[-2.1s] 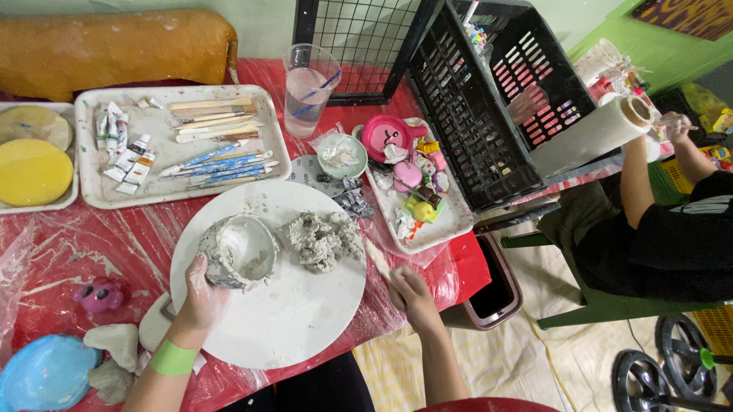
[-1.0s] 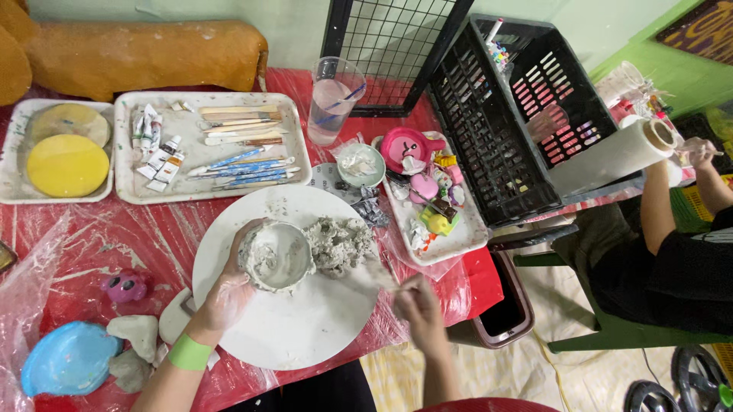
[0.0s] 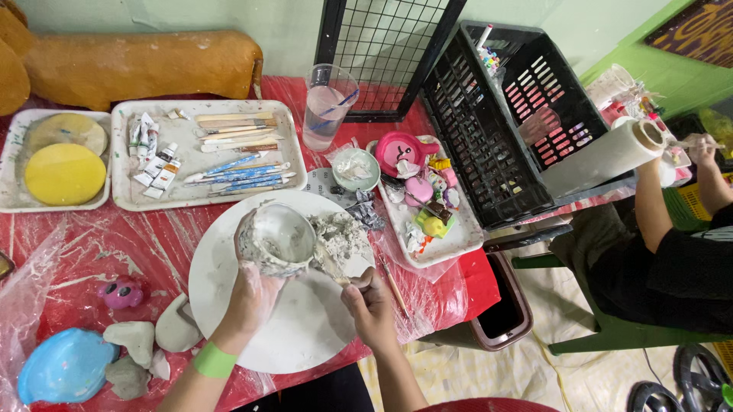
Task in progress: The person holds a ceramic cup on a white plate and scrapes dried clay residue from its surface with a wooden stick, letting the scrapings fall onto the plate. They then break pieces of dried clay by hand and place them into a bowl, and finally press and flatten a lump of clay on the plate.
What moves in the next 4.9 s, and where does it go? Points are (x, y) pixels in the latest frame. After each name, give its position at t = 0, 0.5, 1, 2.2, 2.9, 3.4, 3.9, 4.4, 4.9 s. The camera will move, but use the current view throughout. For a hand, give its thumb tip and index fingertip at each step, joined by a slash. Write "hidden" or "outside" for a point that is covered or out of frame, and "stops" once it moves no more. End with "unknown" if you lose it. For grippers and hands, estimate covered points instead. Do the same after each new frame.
clay-coated blue and white ceramic cup: (277, 239) (284, 246) (293, 242) (248, 243) (247, 241) (269, 255) (277, 279) (279, 272) (276, 281)
flat wooden scraping stick: (334, 272) (345, 264) (343, 263) (391, 265) (383, 288) (396, 280) (340, 270) (354, 284) (342, 271)
left hand: (244, 260)/(265, 221) (233, 252)/(283, 232) (248, 253)/(288, 229) (256, 269)/(209, 234) (255, 264)/(214, 228) (220, 264)/(247, 231) (264, 289)/(280, 244) (246, 263)/(278, 234) (260, 274)/(286, 247)
right hand: (350, 286)/(358, 291) (357, 280)/(363, 286) (350, 282)/(358, 288) (398, 289)/(403, 291) (395, 315)/(394, 308) (412, 301)/(414, 294) (359, 273)/(355, 272) (369, 285)/(368, 282) (358, 274)/(362, 276)

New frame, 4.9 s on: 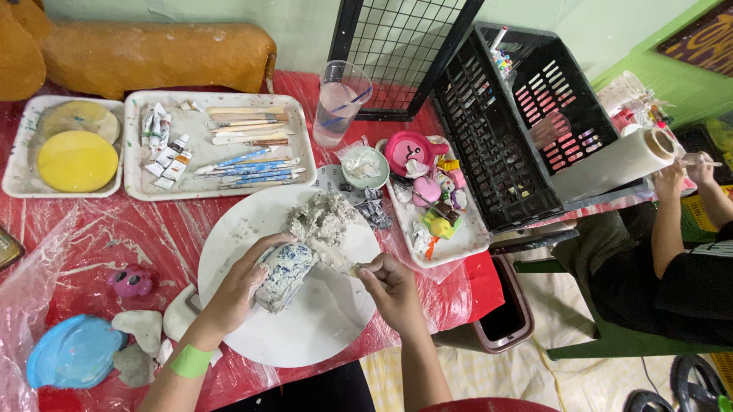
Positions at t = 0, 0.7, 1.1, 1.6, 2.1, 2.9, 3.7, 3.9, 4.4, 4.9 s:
clay-coated blue and white ceramic cup: (282, 276) (285, 260) (287, 268) (295, 272) (291, 270) (251, 260) stops
flat wooden scraping stick: (346, 268) (344, 272) (340, 262) (348, 281) (331, 305) (381, 270) (394, 279) (396, 279) (393, 270) (381, 276)
left hand: (266, 268)/(292, 242) (273, 272)/(282, 225) (302, 313)/(288, 233) (305, 318)/(287, 236) (304, 314)/(282, 231) (272, 301)/(239, 229) (270, 300)/(239, 226) (268, 302)/(238, 226) (272, 302)/(243, 228) (274, 305)/(244, 228)
right hand: (362, 272)/(366, 274) (370, 283)/(373, 277) (366, 267)/(372, 267) (368, 294)/(377, 290) (356, 311)/(360, 308) (395, 272)/(398, 276) (409, 290)/(415, 288) (411, 292)/(418, 290) (407, 287)/(410, 273) (392, 288)/(402, 291)

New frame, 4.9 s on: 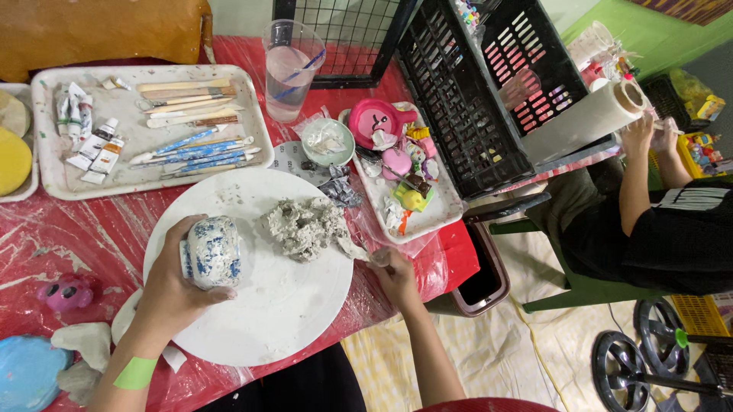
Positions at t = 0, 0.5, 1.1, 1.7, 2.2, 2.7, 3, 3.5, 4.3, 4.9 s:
clay-coated blue and white ceramic cup: (214, 252) (214, 254) (244, 270) (262, 280) (250, 284) (247, 285) (246, 287) (226, 280) (205, 235) (192, 220)
flat wooden scraping stick: (359, 253) (383, 267) (361, 250) (308, 270) (305, 271) (284, 309) (289, 309) (286, 308) (355, 259) (347, 250)
left hand: (243, 297)/(202, 219) (243, 297)/(201, 220) (205, 267)/(249, 247) (218, 265)/(260, 250) (232, 303)/(257, 243) (230, 300)/(251, 248) (227, 307)/(248, 247) (213, 305)/(220, 242) (179, 232)/(197, 190) (160, 197)/(183, 155)
right hand: (370, 264)/(381, 265) (402, 282)/(402, 280) (367, 267)/(362, 271) (334, 283)/(340, 280) (325, 286)/(332, 288) (302, 310)/(310, 313) (318, 305)/(324, 310) (312, 315)/(316, 316) (368, 267)/(374, 269) (358, 261)/(366, 266)

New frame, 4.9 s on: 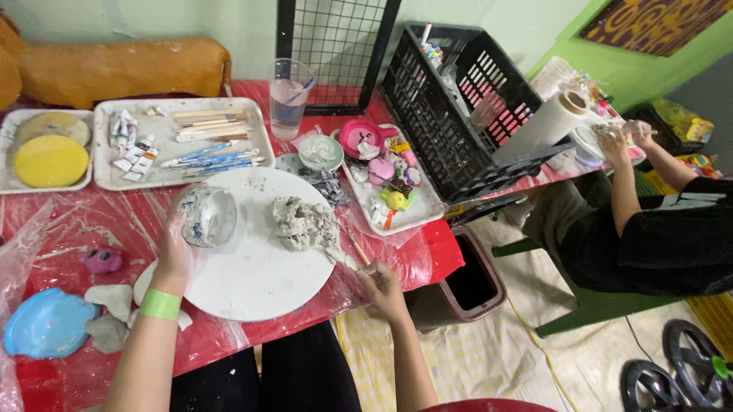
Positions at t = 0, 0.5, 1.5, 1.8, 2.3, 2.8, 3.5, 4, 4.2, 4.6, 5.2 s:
clay-coated blue and white ceramic cup: (207, 216) (214, 220) (221, 226) (223, 226) (223, 228) (222, 225) (226, 223) (225, 229) (226, 228) (228, 229) (214, 226)
flat wooden scraping stick: (346, 261) (353, 258) (344, 251) (349, 256) (366, 273) (373, 252) (362, 246) (339, 285) (353, 249) (353, 255) (379, 266)
left hand: (184, 193)/(204, 164) (197, 206)/(215, 175) (212, 221)/(227, 189) (218, 220)/(230, 190) (215, 222)/(228, 191) (215, 217)/(229, 188) (222, 222)/(231, 193) (222, 227)/(230, 195) (225, 227)/(233, 195) (229, 227)/(236, 197) (187, 215)/(213, 196)
right hand: (357, 271)/(364, 275) (367, 265)/(368, 271) (350, 258)/(354, 253) (366, 273)/(365, 269) (386, 292)/(386, 288) (378, 257)/(378, 258) (374, 257)/(374, 250) (349, 295)/(349, 295) (367, 262)/(365, 263) (363, 268)/(367, 267) (391, 287)/(391, 284)

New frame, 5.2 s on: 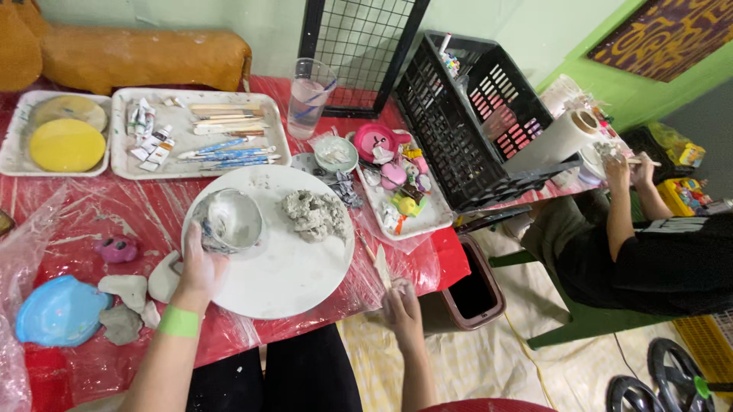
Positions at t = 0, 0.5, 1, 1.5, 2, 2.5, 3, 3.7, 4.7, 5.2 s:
clay-coated blue and white ceramic cup: (228, 221) (233, 275) (248, 286) (243, 264) (224, 218) (224, 218) (224, 218) (224, 218) (224, 218) (240, 219)
flat wooden scraping stick: (383, 270) (361, 265) (335, 263) (372, 257) (366, 251) (366, 278) stops
dark gray clay piece: (120, 324) (120, 324) (120, 324) (120, 324) (120, 324) (196, 327) (262, 331) (259, 262) hidden hidden
left hand: (198, 207)/(224, 190) (246, 304)/(221, 251) (281, 315)/(217, 256) (278, 290)/(212, 232) (247, 268)/(164, 198) (197, 327)/(193, 303) (260, 339)/(255, 328) (261, 266)/(251, 265) (180, 296)/(173, 270) (172, 321)/(146, 282)
right hand: (392, 292)/(392, 288) (370, 281)/(359, 275) (347, 289)/(346, 280) (378, 284)/(382, 273) (369, 268)/(377, 256) (363, 286)/(375, 273) (318, 324)/(309, 317) (272, 252)/(268, 259) (269, 206)/(258, 197) (236, 247)/(264, 174)

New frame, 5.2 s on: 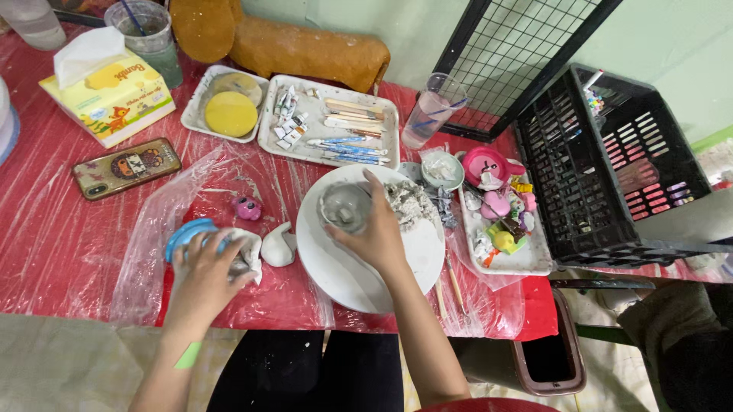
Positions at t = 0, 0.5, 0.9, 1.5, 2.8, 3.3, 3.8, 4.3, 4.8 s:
clay-coated blue and white ceramic cup: (345, 207) (371, 255) stops
pale triangular clay piece: (245, 243) (245, 243) (245, 243) (245, 243) (245, 243) (253, 245) (388, 231) (385, 237) (391, 241)
left hand: (258, 278)/(248, 239) (266, 286)/(243, 257) (254, 293)/(238, 259) (256, 291)/(254, 283) (271, 275)/(263, 220) (255, 270)/(249, 220) (371, 262)/(374, 209) (367, 242)/(370, 223) (370, 257)/(366, 224)
right hand: (329, 231)/(371, 172) (351, 290)/(395, 226) (381, 287)/(417, 246) (401, 279)/(420, 253) (365, 278)/(372, 254) (395, 295)/(393, 268) (370, 236)/(375, 219) (380, 239)/(378, 226) (393, 231)/(395, 230)

